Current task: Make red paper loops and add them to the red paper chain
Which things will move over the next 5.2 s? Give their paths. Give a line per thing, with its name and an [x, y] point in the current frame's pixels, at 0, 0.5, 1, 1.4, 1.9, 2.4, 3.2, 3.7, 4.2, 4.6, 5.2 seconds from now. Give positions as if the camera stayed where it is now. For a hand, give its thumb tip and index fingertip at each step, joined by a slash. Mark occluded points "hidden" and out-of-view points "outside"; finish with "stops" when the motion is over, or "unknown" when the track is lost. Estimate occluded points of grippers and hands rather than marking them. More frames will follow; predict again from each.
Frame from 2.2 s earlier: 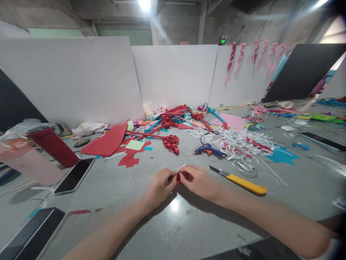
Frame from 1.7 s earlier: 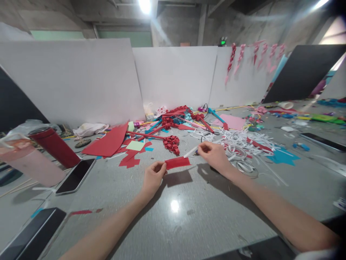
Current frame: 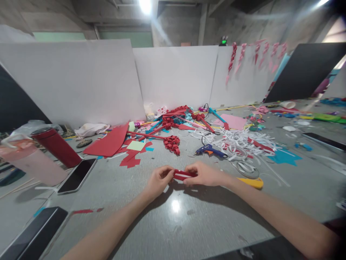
white tape backing strip: [183, 175] [183, 177] [176, 174] [180, 170] [179, 165] [179, 171] [180, 164] hidden hidden hidden hidden
left hand: [175, 170]/[177, 175] [181, 179]/[181, 182] [179, 175]/[179, 179] [176, 169]/[177, 180] [172, 165]/[174, 174] [177, 170]/[177, 178] [175, 169]/[176, 174] [177, 171]/[178, 176] [177, 176]/[179, 179] stops
right hand: [185, 183]/[185, 183] [183, 185]/[185, 186] [181, 176]/[184, 183] [184, 169]/[186, 176] [187, 164]/[190, 171] [182, 170]/[182, 176] [186, 160]/[187, 164] [182, 171]/[178, 171] [180, 174]/[176, 175] stops

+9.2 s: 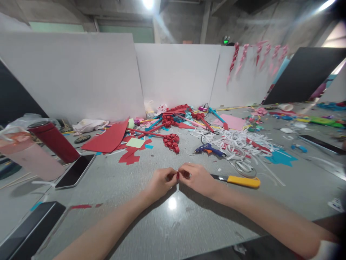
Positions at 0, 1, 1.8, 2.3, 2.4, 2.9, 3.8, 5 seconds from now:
small red paper strip: [178, 176] [178, 160] [180, 161] [180, 161] [181, 163] [181, 168] [177, 167] [177, 169]
white tape backing strip: [183, 165] hidden [218, 141] [225, 137] hidden hidden hidden hidden
left hand: [176, 176]/[177, 180] [170, 164]/[169, 167] [171, 165]/[170, 168] [171, 164]/[170, 168] [171, 165]/[171, 168] [172, 166]/[172, 167] [177, 168]/[176, 167] [178, 173]/[177, 167]
right hand: [180, 174]/[180, 177] [225, 136]/[222, 133] [219, 143]/[215, 146] [222, 138]/[219, 136] [208, 144]/[206, 138] [181, 173]/[179, 165] stops

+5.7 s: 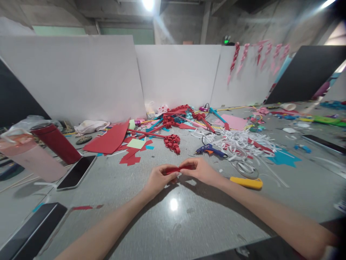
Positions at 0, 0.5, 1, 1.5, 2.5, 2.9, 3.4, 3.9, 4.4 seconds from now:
small red paper strip: [178, 168] [178, 169] [178, 168] [178, 169] [179, 172] [179, 175] [179, 177] [179, 172] [178, 172]
left hand: [180, 173]/[180, 170] [179, 171]/[179, 170] [178, 169]/[178, 170] [177, 169]/[177, 170] [175, 173]/[178, 177] [175, 178]/[177, 179] [174, 179]/[176, 182] [170, 175]/[174, 176] [172, 173]/[172, 177]
right hand: [181, 172]/[179, 170] [181, 171]/[180, 169] [181, 169]/[180, 168] [181, 168]/[180, 169] [182, 171]/[179, 175] [180, 176]/[181, 179] [179, 178]/[183, 182] [185, 173]/[187, 177] [184, 172]/[189, 176]

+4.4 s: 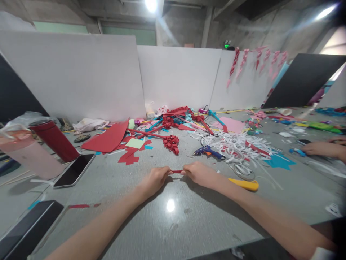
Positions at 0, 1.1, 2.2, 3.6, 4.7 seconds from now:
small red paper strip: [176, 172] [175, 169] [176, 167] [186, 140] [188, 122]
left hand: [170, 173]/[170, 177] [167, 166]/[167, 173] [160, 159]/[159, 168] [115, 135]/[112, 137] unknown
right hand: [182, 172]/[186, 176] [184, 171]/[187, 175] [186, 169]/[189, 174] [195, 143]/[197, 148] [194, 128]/[196, 129]

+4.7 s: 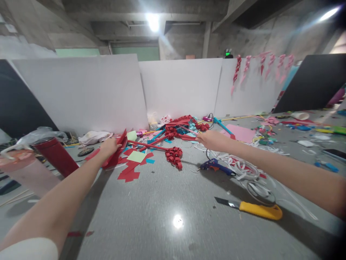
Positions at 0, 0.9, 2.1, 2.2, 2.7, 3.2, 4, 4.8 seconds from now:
large red paper sheet: hidden hidden [184, 223] [187, 219] [184, 212] stops
right hand: [198, 140]/[200, 140] [189, 137]/[192, 141] [201, 229]/[182, 209] [201, 237]/[178, 218] [183, 242]/[171, 218] [176, 251]/[166, 222] stops

